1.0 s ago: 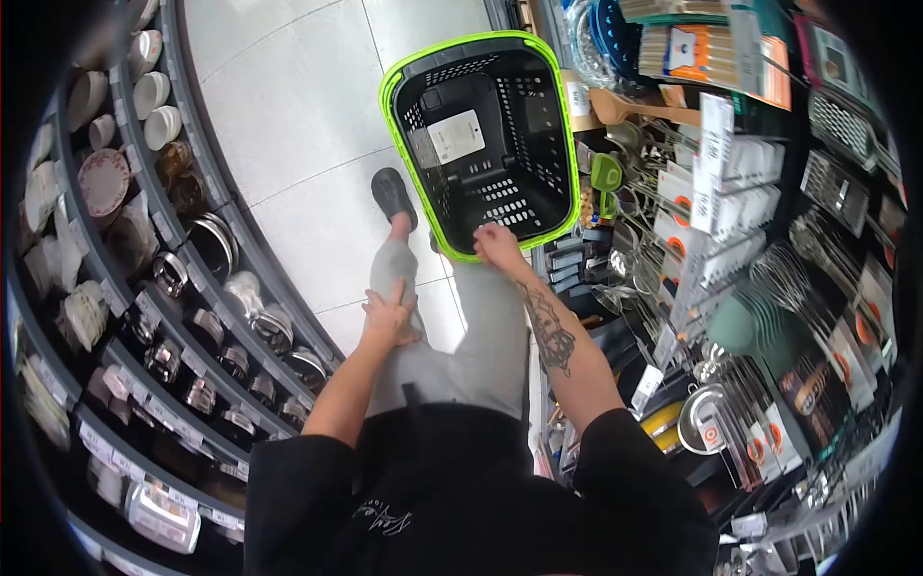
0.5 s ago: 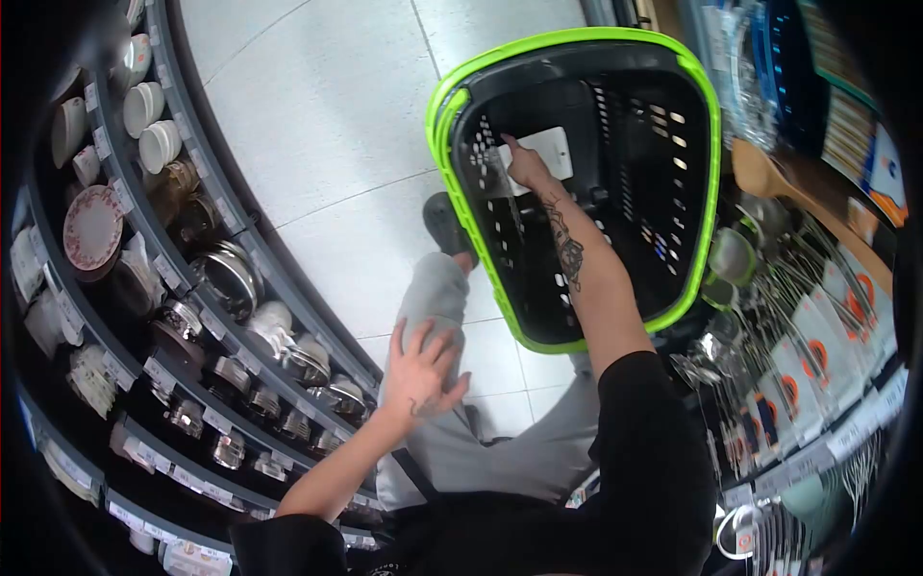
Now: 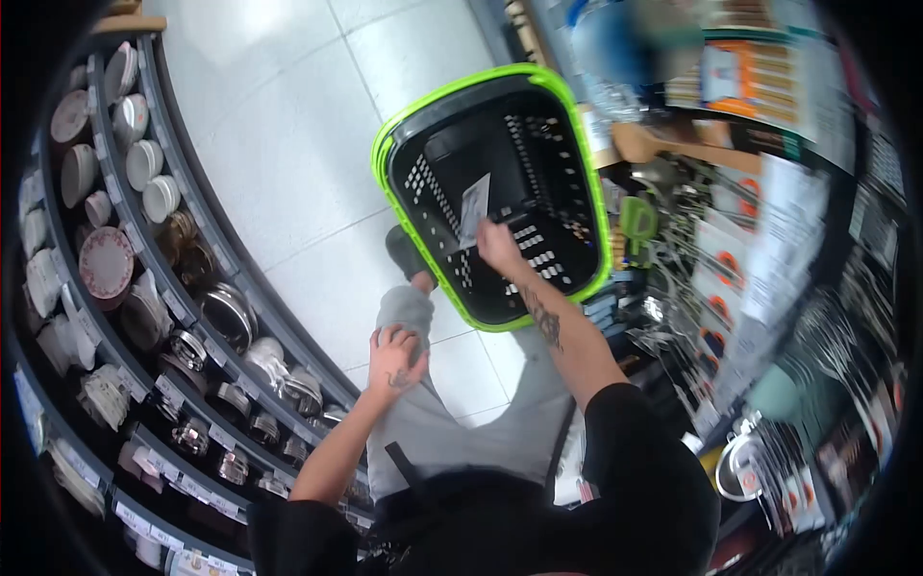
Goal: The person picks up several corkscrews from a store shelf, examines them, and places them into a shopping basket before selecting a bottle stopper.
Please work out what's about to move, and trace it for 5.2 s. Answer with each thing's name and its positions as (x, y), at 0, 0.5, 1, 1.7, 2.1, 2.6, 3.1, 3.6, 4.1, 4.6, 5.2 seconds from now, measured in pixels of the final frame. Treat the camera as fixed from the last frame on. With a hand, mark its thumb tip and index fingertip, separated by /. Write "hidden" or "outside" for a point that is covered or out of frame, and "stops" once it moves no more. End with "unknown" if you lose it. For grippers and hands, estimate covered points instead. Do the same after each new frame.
corkscrew in white card package: (473, 210) (657, 539) outside outside outside outside hidden hidden hidden hidden hidden
left hand: (424, 356)/(417, 342) (525, 479)/(541, 451) outside outside outside unknown
right hand: (481, 231)/(483, 233) (641, 528)/(659, 502) outside outside outside outside outside outside outside outside outside

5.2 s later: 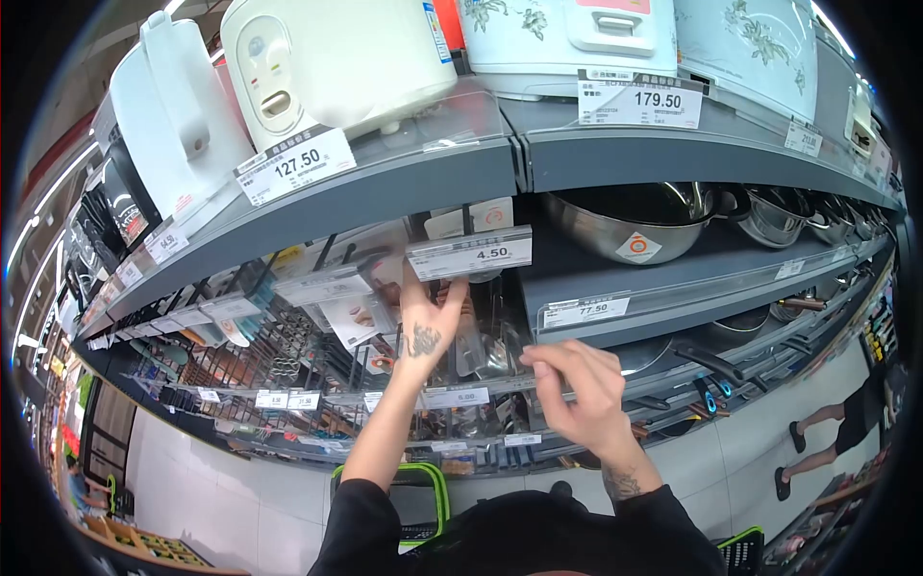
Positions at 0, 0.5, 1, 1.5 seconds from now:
round metal strainer on white card: (459, 274) (457, 282) (474, 288) (469, 326)
left hand: (460, 280)/(435, 252) (451, 252)/(450, 244) (444, 260)/(446, 252) (447, 290)/(455, 276)
right hand: (541, 361)/(536, 349) (552, 349)/(550, 338) (528, 370)/(526, 360) (509, 378)/(507, 366)

